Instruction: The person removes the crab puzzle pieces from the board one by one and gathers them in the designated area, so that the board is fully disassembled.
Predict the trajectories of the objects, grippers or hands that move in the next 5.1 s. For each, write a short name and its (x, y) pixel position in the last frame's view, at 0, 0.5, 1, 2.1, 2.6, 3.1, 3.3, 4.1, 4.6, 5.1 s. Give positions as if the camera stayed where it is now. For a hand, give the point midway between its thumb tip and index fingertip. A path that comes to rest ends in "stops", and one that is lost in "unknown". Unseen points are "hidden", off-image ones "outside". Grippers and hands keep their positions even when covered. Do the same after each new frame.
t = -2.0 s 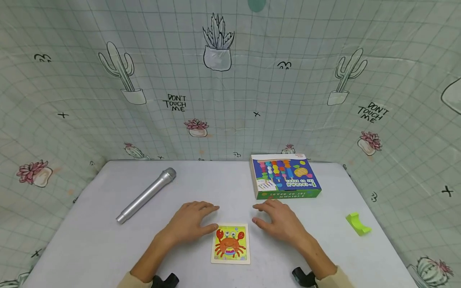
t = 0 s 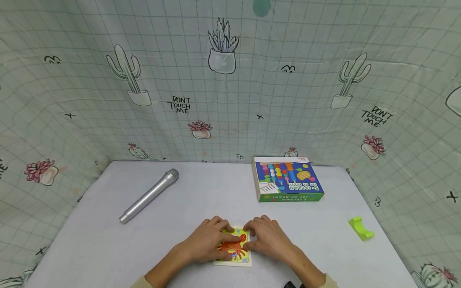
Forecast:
right hand: (246, 237) (245, 238) (245, 238) (247, 237) (246, 236) (245, 232) (245, 233) (246, 228) (245, 228) (250, 224)

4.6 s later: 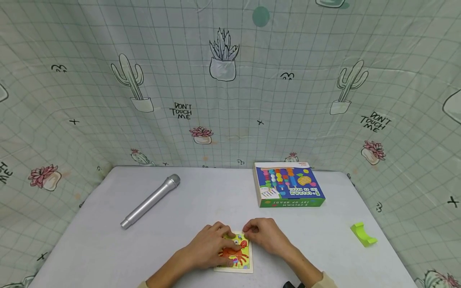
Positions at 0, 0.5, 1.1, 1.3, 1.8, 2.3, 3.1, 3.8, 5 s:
yellow puzzle piece with red crab claw: (244, 242) (248, 238) (281, 228) (289, 227) (295, 227) stops
right hand: (246, 233) (251, 229) (281, 219) (288, 218) (293, 218) (295, 219) (295, 219) (295, 219) (285, 214)

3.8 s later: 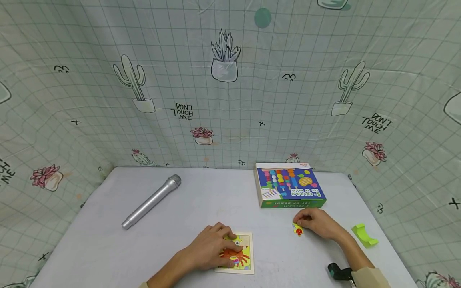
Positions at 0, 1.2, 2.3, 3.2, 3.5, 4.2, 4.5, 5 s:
left hand: (242, 254) (236, 249) (235, 251) (231, 250) (232, 249) (231, 249) (233, 243) (233, 243)
right hand: (296, 220) (286, 215) (243, 238) stops

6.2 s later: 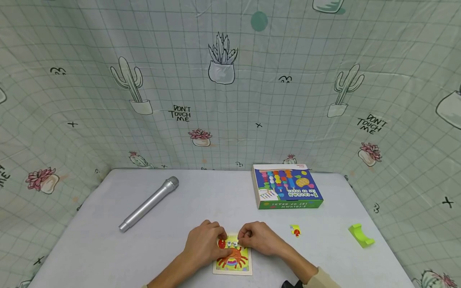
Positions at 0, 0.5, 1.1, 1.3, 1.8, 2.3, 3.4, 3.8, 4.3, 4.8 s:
yellow puzzle piece with crab eyes: (233, 242) (232, 242) (249, 229) (260, 225) (281, 227) stops
right hand: (241, 240) (241, 240) (258, 226) (268, 220) (284, 221) (284, 225) (286, 227) stops

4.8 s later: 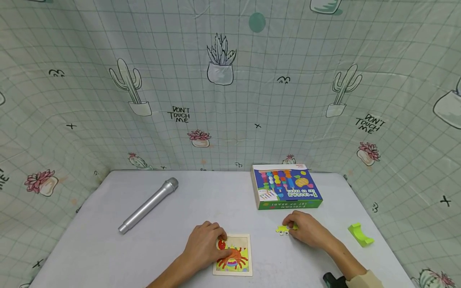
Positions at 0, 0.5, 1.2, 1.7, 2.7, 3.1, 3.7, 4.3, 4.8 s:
right hand: (287, 227) (280, 225) (246, 243) (237, 247) (229, 245) (230, 246) (231, 245) (230, 239) (229, 238)

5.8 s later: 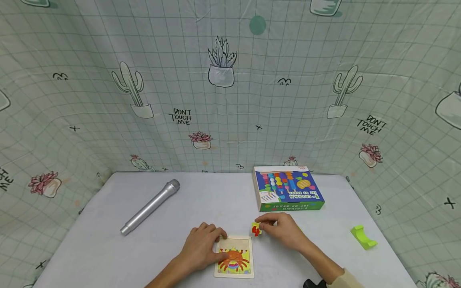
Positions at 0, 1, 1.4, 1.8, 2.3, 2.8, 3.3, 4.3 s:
yellow puzzle piece with red crab claw: (256, 230) (273, 231) stops
left hand: (230, 246) (230, 245) (230, 245) (229, 245) (230, 245) (230, 245) (232, 245) (235, 254)
right hand: (259, 222) (275, 224) (274, 225) (275, 226) (275, 227) (275, 227) (266, 228) (249, 256)

